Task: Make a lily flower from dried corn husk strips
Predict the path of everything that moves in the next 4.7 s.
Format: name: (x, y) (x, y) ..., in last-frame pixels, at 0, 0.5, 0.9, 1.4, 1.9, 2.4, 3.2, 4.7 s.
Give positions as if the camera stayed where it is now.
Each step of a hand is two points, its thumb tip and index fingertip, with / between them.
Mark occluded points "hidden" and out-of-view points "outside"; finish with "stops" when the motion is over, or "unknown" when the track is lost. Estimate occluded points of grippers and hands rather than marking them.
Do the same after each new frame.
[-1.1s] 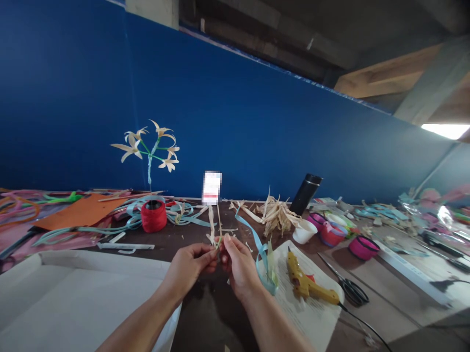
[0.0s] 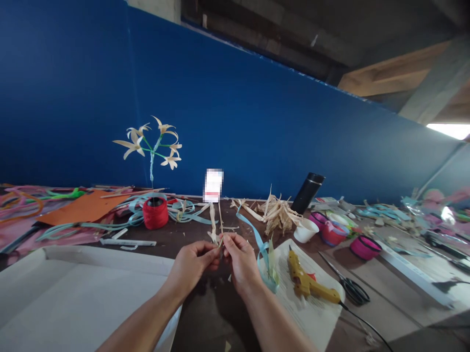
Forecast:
small green flower stem: (221, 244) (219, 242) (217, 244) (219, 245) (219, 245) (217, 241) (193, 228) (196, 229)
left hand: (223, 249)/(221, 251) (221, 246)/(219, 248) (218, 247)/(219, 246) (221, 247)/(221, 250) (220, 247)/(220, 250) (218, 242)/(217, 248) (195, 229)/(195, 229) (198, 230)/(198, 232)

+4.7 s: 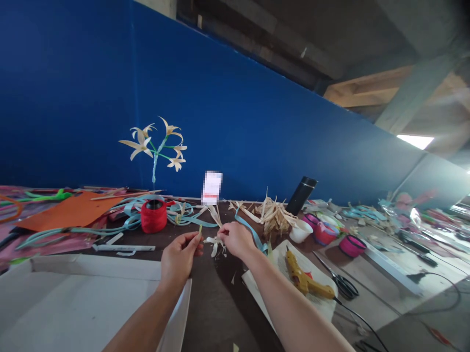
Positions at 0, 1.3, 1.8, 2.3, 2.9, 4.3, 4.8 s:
small green flower stem: (200, 233) (208, 233) (211, 236) stops
left hand: (203, 233)/(201, 235) (210, 237)/(208, 237) (211, 239)/(210, 240) (213, 240)/(211, 242) stops

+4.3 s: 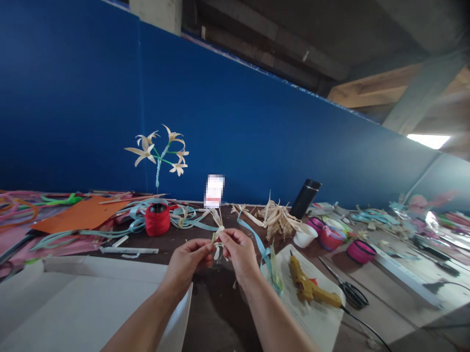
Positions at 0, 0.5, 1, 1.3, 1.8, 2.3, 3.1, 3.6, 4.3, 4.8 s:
small green flower stem: (214, 240) (214, 240) (214, 240) (214, 240) (215, 242) (214, 242) (214, 242) (211, 239) (227, 235) (227, 237)
pale corn husk petal strip: (219, 222) (219, 222) (219, 223) (218, 223) (220, 225) (216, 226) (217, 226) (218, 225) (229, 223) (227, 225)
left hand: (214, 244)/(212, 244) (215, 245)/(213, 246) (215, 244)/(213, 245) (215, 245)/(213, 245) (215, 244)/(213, 246) (216, 242)/(215, 247) (215, 242)/(211, 249) (212, 239)/(211, 246) (230, 234)/(227, 234) (228, 234)/(227, 238)
right hand: (222, 233)/(219, 236) (221, 234)/(220, 237) (221, 234)/(220, 238) (221, 234)/(220, 237) (218, 237)/(219, 238) (217, 238)/(218, 238) (218, 237)/(219, 236) (238, 225)/(239, 222) (333, 302)/(316, 279) (323, 299)/(303, 273)

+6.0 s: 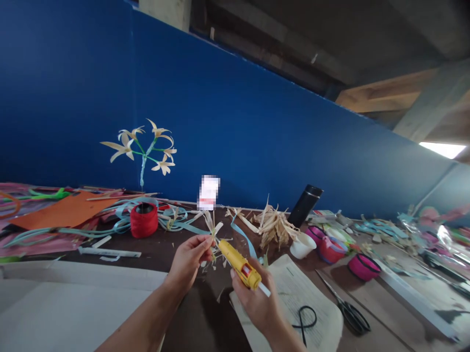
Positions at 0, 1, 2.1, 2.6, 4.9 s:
yellow hot glue gun: (239, 264) (241, 264) (241, 265) (242, 264) (273, 300)
right hand: (236, 273)/(239, 270) (234, 273)/(240, 265) (232, 272)/(237, 270) (233, 271)/(237, 268) (293, 306)/(282, 279)

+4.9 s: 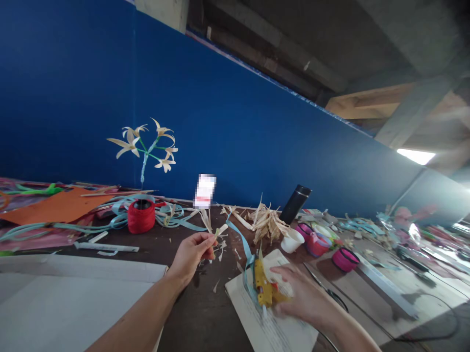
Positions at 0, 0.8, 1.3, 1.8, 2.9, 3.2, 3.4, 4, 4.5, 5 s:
left hand: (216, 237)/(214, 242) (217, 237)/(216, 238) (217, 237)/(215, 238) (216, 238)/(215, 238) (216, 237)/(215, 238) (215, 237)/(214, 238) (215, 237)/(215, 238) (215, 237)/(215, 238) (216, 237)/(215, 238) (214, 238)/(216, 232)
right hand: (282, 293)/(273, 269) (220, 235)/(217, 235) stops

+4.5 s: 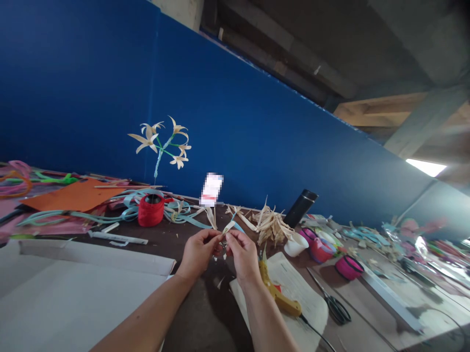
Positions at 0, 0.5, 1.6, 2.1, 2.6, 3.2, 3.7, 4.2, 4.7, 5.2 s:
small green flower stem: (223, 238) (224, 237) (221, 236) (220, 235) (221, 239) (216, 237) (210, 233) (207, 230) (207, 231) (211, 232)
pale corn husk petal strip: (223, 229) (224, 228) (220, 225) (219, 225) (214, 223) (217, 223) (214, 220) stops
left hand: (224, 235)/(223, 236) (222, 237)/(224, 231) (222, 233)/(221, 231) (221, 234)/(220, 231) (225, 239)/(225, 238) (219, 233)/(217, 232) (214, 228)/(211, 227) (210, 225)/(209, 224) (211, 226)/(209, 224) (215, 230)/(213, 229)
right hand: (228, 234)/(225, 235) (228, 233)/(224, 233) (232, 235)/(230, 229) (233, 240)/(226, 228) (237, 232)/(224, 224) (271, 251)/(267, 242) (241, 258)/(235, 259) (210, 252)/(211, 251) (213, 253)/(212, 252) (228, 244)/(222, 240)

